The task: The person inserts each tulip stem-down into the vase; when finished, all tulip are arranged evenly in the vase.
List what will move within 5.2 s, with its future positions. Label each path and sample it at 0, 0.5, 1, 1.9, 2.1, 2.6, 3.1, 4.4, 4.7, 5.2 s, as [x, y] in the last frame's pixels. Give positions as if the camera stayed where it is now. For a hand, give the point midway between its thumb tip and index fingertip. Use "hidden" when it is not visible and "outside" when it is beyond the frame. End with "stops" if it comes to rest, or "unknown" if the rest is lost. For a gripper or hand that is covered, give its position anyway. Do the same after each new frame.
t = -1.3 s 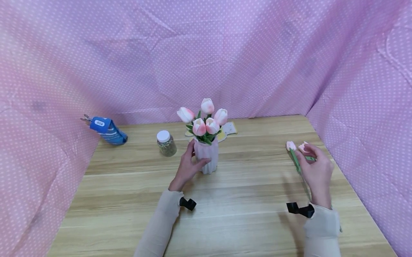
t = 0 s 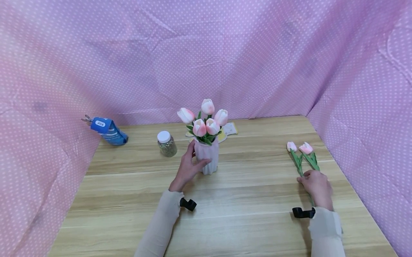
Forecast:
pink artificial tulip with green stem: [302, 176] [300, 176] [293, 179] [288, 175] [288, 174] [289, 167] [291, 163] [292, 138] [288, 134] [277, 131]
right hand: [304, 179] [303, 180] [293, 180] [288, 173] [290, 171] [289, 167] [291, 162] [293, 136] [287, 131] [274, 127]

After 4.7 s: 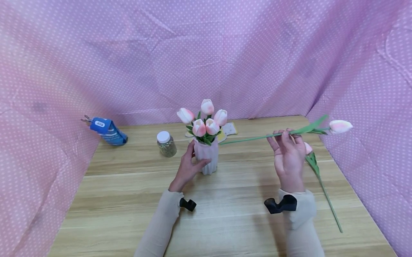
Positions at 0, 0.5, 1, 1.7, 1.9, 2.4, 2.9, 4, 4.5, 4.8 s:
pink artificial tulip with green stem: [287, 133] [276, 131] [278, 130] [261, 136] [253, 135] [239, 134] [230, 132] [225, 133] [215, 135] [209, 136]
right hand: [287, 131] [273, 127] [269, 127] [243, 134] [236, 135] [223, 136] [217, 137] [246, 134] [229, 139] [224, 138]

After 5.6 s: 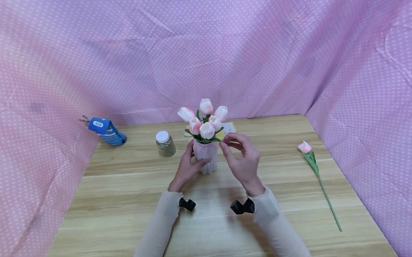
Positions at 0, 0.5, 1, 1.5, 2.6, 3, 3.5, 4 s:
right hand: [223, 140] [253, 137] [300, 137] [331, 148] [322, 172] [320, 177] [320, 178] [315, 180]

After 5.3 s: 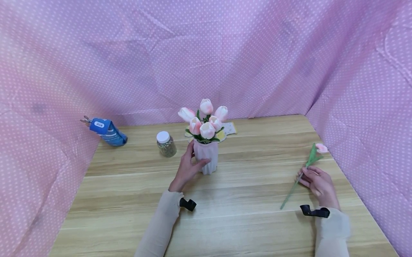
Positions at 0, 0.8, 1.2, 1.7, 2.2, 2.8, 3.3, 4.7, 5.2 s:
pink artificial tulip with green stem: [302, 173] [298, 163] [300, 157] [300, 147] [295, 137] [281, 130] [277, 127] [280, 134] [284, 132]
right hand: [305, 170] [302, 162] [304, 156] [307, 145] [299, 134] [283, 126] [275, 124] [268, 131] [273, 129]

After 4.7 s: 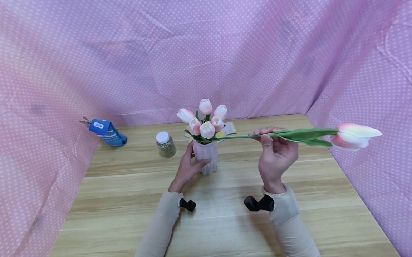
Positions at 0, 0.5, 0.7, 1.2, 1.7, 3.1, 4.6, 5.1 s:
pink artificial tulip with green stem: [280, 134] [284, 132] [274, 135] [272, 136] [264, 142] [236, 133] [229, 132] [221, 135]
right hand: [268, 131] [273, 129] [263, 132] [263, 133] [249, 139] [221, 134] [244, 132] [231, 136]

